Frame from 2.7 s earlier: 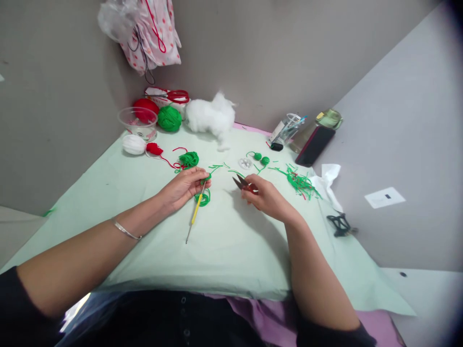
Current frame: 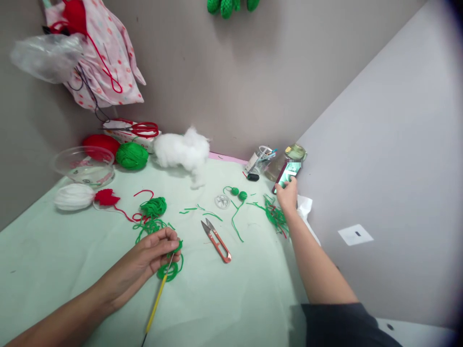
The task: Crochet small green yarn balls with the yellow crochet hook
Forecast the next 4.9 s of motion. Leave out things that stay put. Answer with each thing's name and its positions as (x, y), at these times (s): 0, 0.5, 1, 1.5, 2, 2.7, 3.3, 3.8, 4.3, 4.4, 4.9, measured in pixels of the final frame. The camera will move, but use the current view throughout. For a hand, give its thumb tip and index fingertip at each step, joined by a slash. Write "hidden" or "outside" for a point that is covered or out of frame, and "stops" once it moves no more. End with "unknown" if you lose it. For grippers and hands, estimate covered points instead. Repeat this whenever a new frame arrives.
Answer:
yellow crochet hook: (156, 302) (155, 306) (175, 328) (222, 333) outside outside outside (249, 346) outside outside outside
small green crochet piece: (178, 245) (176, 247) (171, 264) (176, 320) (199, 341) (232, 336) outside (213, 329) (213, 334) (214, 336) (211, 344)
left hand: (182, 241)/(176, 243) (182, 243)/(182, 237) (179, 258)/(180, 255) (186, 327)/(181, 328) outside unknown
right hand: (277, 185)/(288, 176) (190, 265)/(173, 260) (171, 320)/(162, 321) (214, 328)/(204, 314) (203, 338)/(200, 338) (236, 324)/(237, 325) outside (217, 326)/(223, 315) (218, 338)/(220, 341) (220, 338)/(221, 329) (243, 338)/(227, 336)

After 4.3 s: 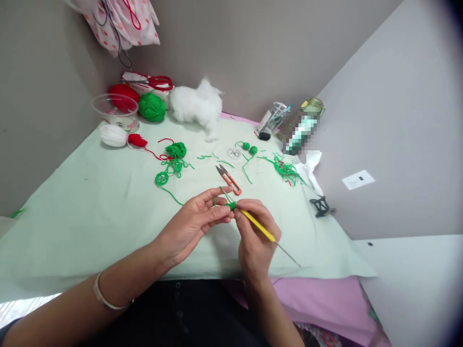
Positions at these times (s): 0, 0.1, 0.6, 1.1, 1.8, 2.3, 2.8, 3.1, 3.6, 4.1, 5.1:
yellow crochet hook: (259, 227) (260, 219) (267, 215) (268, 220) (263, 216) (259, 219) (272, 211) (252, 257) (266, 220) (263, 216) (268, 248)
small green crochet piece: (232, 206) (233, 207) (231, 210) (230, 210) (225, 211) (224, 212) (224, 214) (222, 213) (228, 214) (228, 213) (222, 210)
left hand: (233, 206)/(234, 190) (235, 206)/(235, 190) (231, 207)/(233, 185) (232, 209)/(229, 179) (225, 208)/(221, 183) (226, 212)/(226, 190) (224, 211)/(222, 187) (228, 211)/(220, 184) (230, 213)/(229, 189) (229, 208)/(231, 190) (228, 212)/(227, 189)
right hand: (236, 209)/(237, 208) (237, 209)/(238, 205) (254, 207)/(242, 205) (243, 211)/(234, 206) (243, 210)/(235, 204) (236, 210)/(229, 206) (250, 208)/(237, 210) (228, 227)/(217, 216) (240, 211)/(230, 208) (244, 208)/(236, 206) (239, 224)/(228, 218)

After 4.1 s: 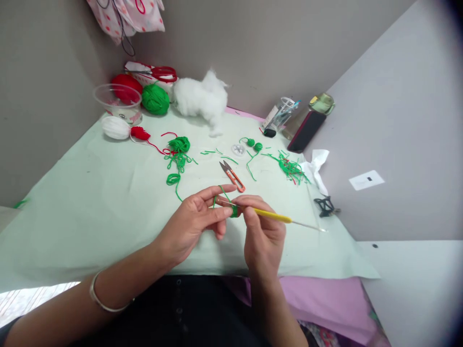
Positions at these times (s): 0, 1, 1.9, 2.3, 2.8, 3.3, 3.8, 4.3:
yellow crochet hook: (271, 215) (277, 248) (269, 249) (285, 219) (288, 215) (280, 207) (244, 254) (262, 244)
right hand: (251, 206)/(243, 204) (245, 222)/(234, 215) (237, 223)/(226, 216) (259, 210)/(247, 209) (260, 209)/(249, 206) (263, 205)/(249, 207) (235, 221)/(225, 213) (241, 215)/(233, 206)

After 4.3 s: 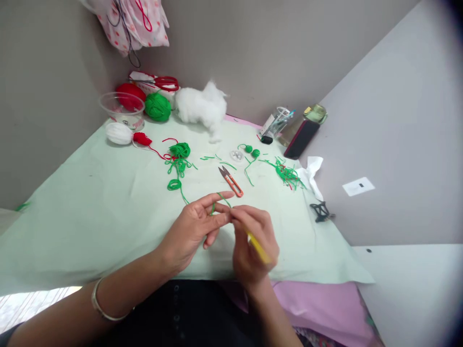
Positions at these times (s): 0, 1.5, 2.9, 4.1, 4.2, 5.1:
yellow crochet hook: (258, 247) (286, 238) (279, 245) (266, 235) (248, 249) (280, 220)
right hand: (238, 219)/(230, 211) (250, 221)/(239, 216) (247, 228)/(237, 220) (242, 218)/(234, 211) (240, 220)/(233, 212) (258, 213)/(247, 212)

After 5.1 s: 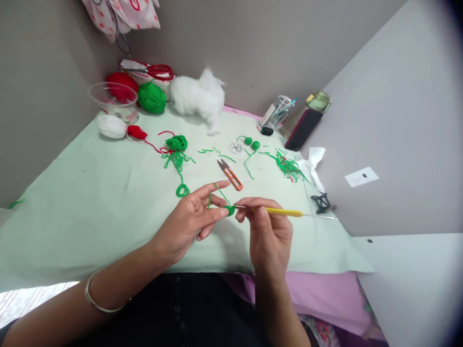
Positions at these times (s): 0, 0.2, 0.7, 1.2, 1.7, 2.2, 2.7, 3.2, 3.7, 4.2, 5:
yellow crochet hook: (281, 212) (281, 213) (285, 228) (276, 216) (280, 211) (282, 213) (280, 237) (288, 231) (247, 261) (279, 223) (280, 208)
left hand: (234, 207)/(231, 183) (233, 207)/(231, 183) (232, 208)/(229, 183) (233, 205)/(235, 188) (232, 203)/(236, 190) (233, 207)/(234, 190) (238, 216)/(235, 190) (232, 210)/(232, 189) (236, 211)/(231, 190) (238, 210)/(238, 191) (234, 208)/(238, 192)
right hand: (258, 206)/(247, 205) (258, 207)/(245, 206) (251, 215)/(239, 209) (255, 207)/(243, 207) (259, 205)/(248, 204) (260, 209)/(246, 207) (253, 219)/(241, 213) (256, 219)/(244, 212) (232, 224)/(226, 216) (248, 212)/(239, 208) (264, 205)/(250, 207)

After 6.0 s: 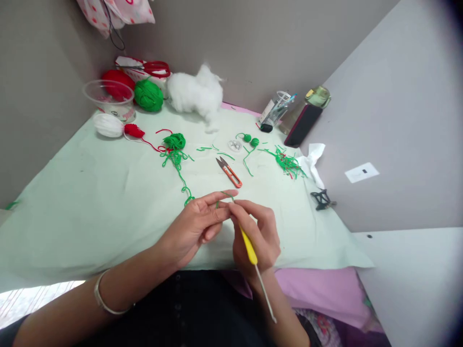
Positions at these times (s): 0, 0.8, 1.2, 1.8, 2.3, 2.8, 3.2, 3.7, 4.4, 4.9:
yellow crochet hook: (249, 247) (285, 212) (258, 247) (273, 236) (280, 207) (268, 248) (283, 215) (290, 214) (281, 208) (260, 248)
right hand: (240, 215)/(233, 206) (262, 208)/(247, 207) (242, 216)/(233, 210) (249, 215)/(242, 207) (263, 205)/(250, 205) (239, 226)/(230, 216) (260, 208)/(248, 208) (264, 207)/(252, 204) (261, 205)/(247, 206) (237, 221)/(226, 214)

